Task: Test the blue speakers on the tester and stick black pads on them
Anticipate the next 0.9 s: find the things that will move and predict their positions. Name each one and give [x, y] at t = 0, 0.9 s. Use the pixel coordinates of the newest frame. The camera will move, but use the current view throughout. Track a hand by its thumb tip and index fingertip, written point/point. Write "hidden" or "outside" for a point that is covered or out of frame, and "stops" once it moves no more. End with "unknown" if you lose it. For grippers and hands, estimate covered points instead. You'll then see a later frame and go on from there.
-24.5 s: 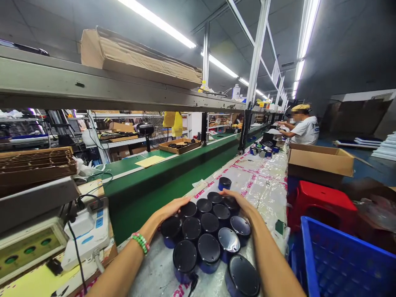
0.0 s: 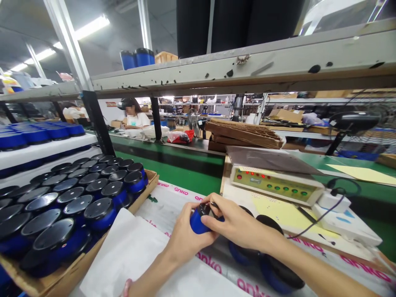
black test cable: [312, 224] [328, 229]
left hand: [215, 231]/[205, 209] [215, 231]/[208, 197]
right hand: [205, 218]/[209, 216] [213, 217]/[220, 212]

